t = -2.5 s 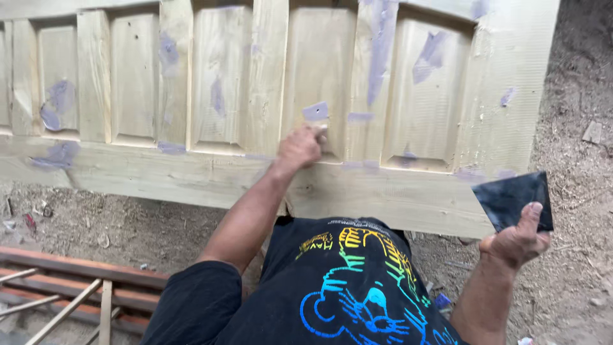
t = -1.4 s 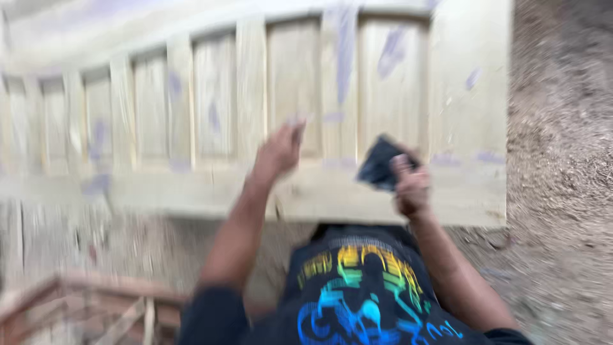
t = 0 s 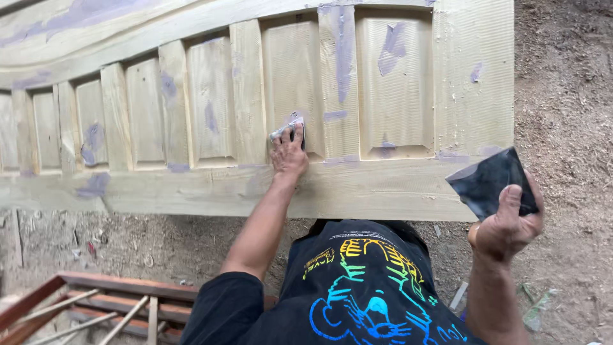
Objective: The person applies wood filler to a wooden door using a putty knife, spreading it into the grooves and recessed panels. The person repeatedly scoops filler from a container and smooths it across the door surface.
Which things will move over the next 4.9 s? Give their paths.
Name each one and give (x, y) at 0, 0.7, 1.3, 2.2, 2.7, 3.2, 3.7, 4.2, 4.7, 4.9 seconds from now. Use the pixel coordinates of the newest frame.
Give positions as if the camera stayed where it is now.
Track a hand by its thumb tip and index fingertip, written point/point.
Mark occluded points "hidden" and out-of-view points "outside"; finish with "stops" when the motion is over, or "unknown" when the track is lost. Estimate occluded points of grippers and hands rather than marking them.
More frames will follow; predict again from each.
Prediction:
steel putty scraper blade: (287, 132) (303, 133) (290, 128) (352, 204) (314, 182) (304, 147) (318, 169) (390, 229) (315, 167) (325, 178)
black putty scraper blade: (492, 185) (505, 205) (489, 209) (357, 160) (377, 214) (390, 178) (385, 181) (402, 171) (387, 177) (395, 174)
left hand: (297, 149)/(297, 125) (297, 149)/(302, 130) (287, 136)/(288, 126) (358, 241)/(359, 217) (296, 182)/(298, 180) (283, 158)/(287, 156) (315, 196)/(324, 200) (371, 228)/(377, 214) (313, 200)/(320, 203) (321, 205)/(330, 199)
right hand: (515, 188)/(518, 177) (528, 206)/(534, 191) (511, 207)/(514, 192) (376, 160)/(365, 147) (385, 189)/(366, 188) (418, 170)/(408, 157) (414, 184)/(415, 161) (432, 174)/(429, 159) (419, 182)/(419, 162) (426, 176)/(425, 158)

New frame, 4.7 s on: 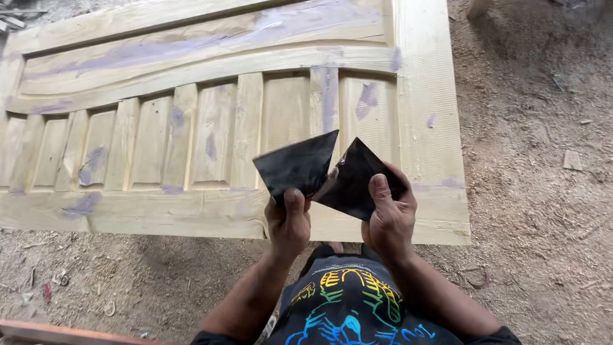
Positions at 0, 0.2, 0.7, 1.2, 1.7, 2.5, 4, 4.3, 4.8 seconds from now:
steel putty scraper blade: (297, 168) (304, 177) (314, 196) (320, 214) (312, 190) (282, 158) (296, 175) (344, 218) (239, 259)
black putty scraper blade: (355, 180) (362, 178) (362, 179) (353, 184) (335, 172) (466, 210) (464, 226) (375, 223) (340, 210)
left hand: (293, 195)/(299, 200) (300, 199)/(308, 197) (319, 203)/(321, 181) (318, 213)/(324, 203) (306, 206)/(318, 186) (292, 174)/(290, 154) (288, 180)/(295, 169) (338, 236)/(347, 211) (247, 264)/(241, 248)
right hand: (380, 182)/(381, 168) (386, 178)/(386, 165) (389, 179)/(392, 165) (370, 178)/(367, 170) (337, 159)/(333, 154) (476, 211)/(481, 200) (482, 224)/(474, 221) (394, 212)/(385, 211) (344, 203)/(362, 192)

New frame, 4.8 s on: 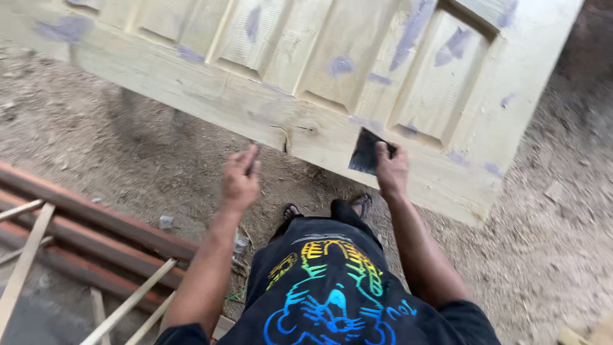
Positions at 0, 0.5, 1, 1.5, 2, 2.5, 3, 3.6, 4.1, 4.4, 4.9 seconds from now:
steel putty scraper blade: (253, 160) (204, 113) (219, 113) (225, 98) (226, 102) (220, 108) (302, 118) (360, 157) (278, 140) (285, 155) (290, 142)
black putty scraper blade: (369, 151) (377, 154) (377, 154) (377, 154) (377, 154) (377, 154) (377, 154) (377, 155) (392, 170) (439, 195) (470, 206)
panelled wooden door with purple filler patches: (211, 14) (225, 39) (253, 14) (310, 15) (291, 14) (280, 17) (217, 31) stops
left hand: (260, 168)/(257, 150) (206, 125)/(202, 109) (231, 120)/(219, 98) (233, 115)/(216, 93) (231, 120)/(216, 100) (230, 122)/(217, 102) (287, 128)/(299, 121) (348, 163)/(360, 160) (271, 154)/(278, 138) (298, 171)/(290, 146) (291, 155)/(289, 146)
right hand: (380, 146)/(399, 142) (445, 197)/(431, 191) (444, 214)/(436, 195) (459, 223)/(439, 189) (474, 224)/(470, 197) (463, 216)/(451, 191) (403, 186)/(401, 183) (391, 155)/(391, 152) (411, 181)/(415, 181) (456, 212)/(480, 213) (494, 221)/(495, 220)

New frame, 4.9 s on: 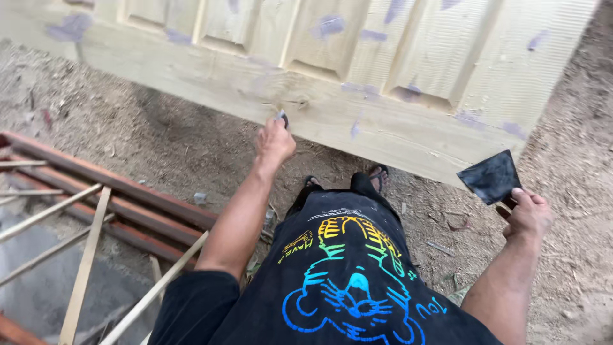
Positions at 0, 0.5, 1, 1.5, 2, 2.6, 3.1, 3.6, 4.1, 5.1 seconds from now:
steel putty scraper blade: (284, 120) (371, 114) (432, 143) (422, 149) (445, 150) (434, 133) (441, 137) (423, 177) (404, 113) (128, 154)
black putty scraper blade: (491, 178) (483, 155) (425, 163) (423, 163) (431, 164) (450, 176) (440, 167) (439, 166) (550, 214) (257, 134)
left hand: (284, 134)/(284, 124) (356, 122)/(370, 112) (415, 137)/(426, 140) (419, 142)/(431, 148) (419, 172)/(434, 158) (425, 129)/(434, 131) (419, 140)/(434, 145) (419, 186)/(424, 188) (402, 122)/(406, 120) (127, 174)/(125, 143)
right hand: (520, 194)/(523, 194) (491, 183)/(489, 181) (413, 192)/(416, 181) (417, 191)/(419, 178) (410, 195)/(413, 182) (462, 197)/(459, 195) (449, 187)/(444, 192) (454, 182)/(447, 188) (538, 238)/(530, 236) (271, 116)/(262, 112)

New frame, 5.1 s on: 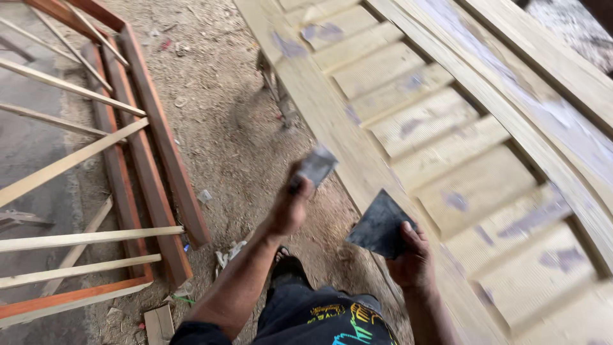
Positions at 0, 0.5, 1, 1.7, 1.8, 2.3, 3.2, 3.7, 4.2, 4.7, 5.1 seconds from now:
steel putty scraper blade: (315, 168) (192, 87) (200, 32) (226, 10) outside outside outside outside outside outside outside
black putty scraper blade: (381, 226) (251, 124) (240, 42) outside outside outside outside outside outside (227, 1) (247, 10)
left hand: (303, 179)/(318, 159) (194, 106)/(194, 103) (197, 44)/(202, 42) (219, 10)/(220, 9) outside outside outside outside outside outside outside
right hand: (407, 227)/(397, 216) (266, 120)/(272, 109) (253, 38)/(260, 30) outside outside outside outside outside outside outside (250, 5)/(259, 10)

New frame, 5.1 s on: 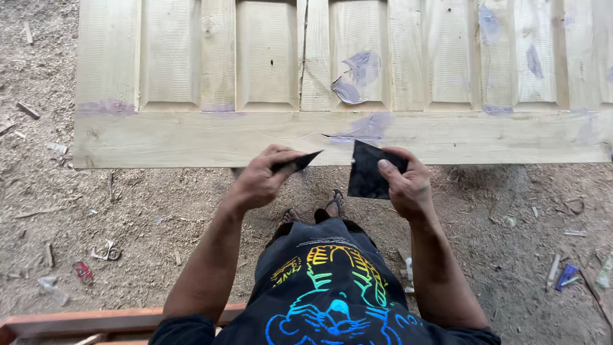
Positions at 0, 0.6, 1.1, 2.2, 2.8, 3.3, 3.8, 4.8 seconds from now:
steel putty scraper blade: (298, 162) (339, 153) (305, 145) (294, 153) (322, 119) (353, 79) (43, 157) outside
black putty scraper blade: (374, 171) (427, 123) (433, 158) (454, 130) (358, 183) (303, 172) (234, 178) outside
left hand: (293, 165)/(302, 155) (328, 164)/(342, 152) (305, 162)/(314, 148) (291, 166)/(295, 156) (284, 114)/(289, 107) (287, 106)/(296, 99) (30, 147)/(51, 163) outside
right hand: (383, 163)/(381, 153) (444, 121)/(447, 113) (447, 159)/(449, 155) (466, 123)/(458, 117) (344, 149)/(349, 146) (308, 156)/(314, 149) (230, 162)/(243, 152) outside

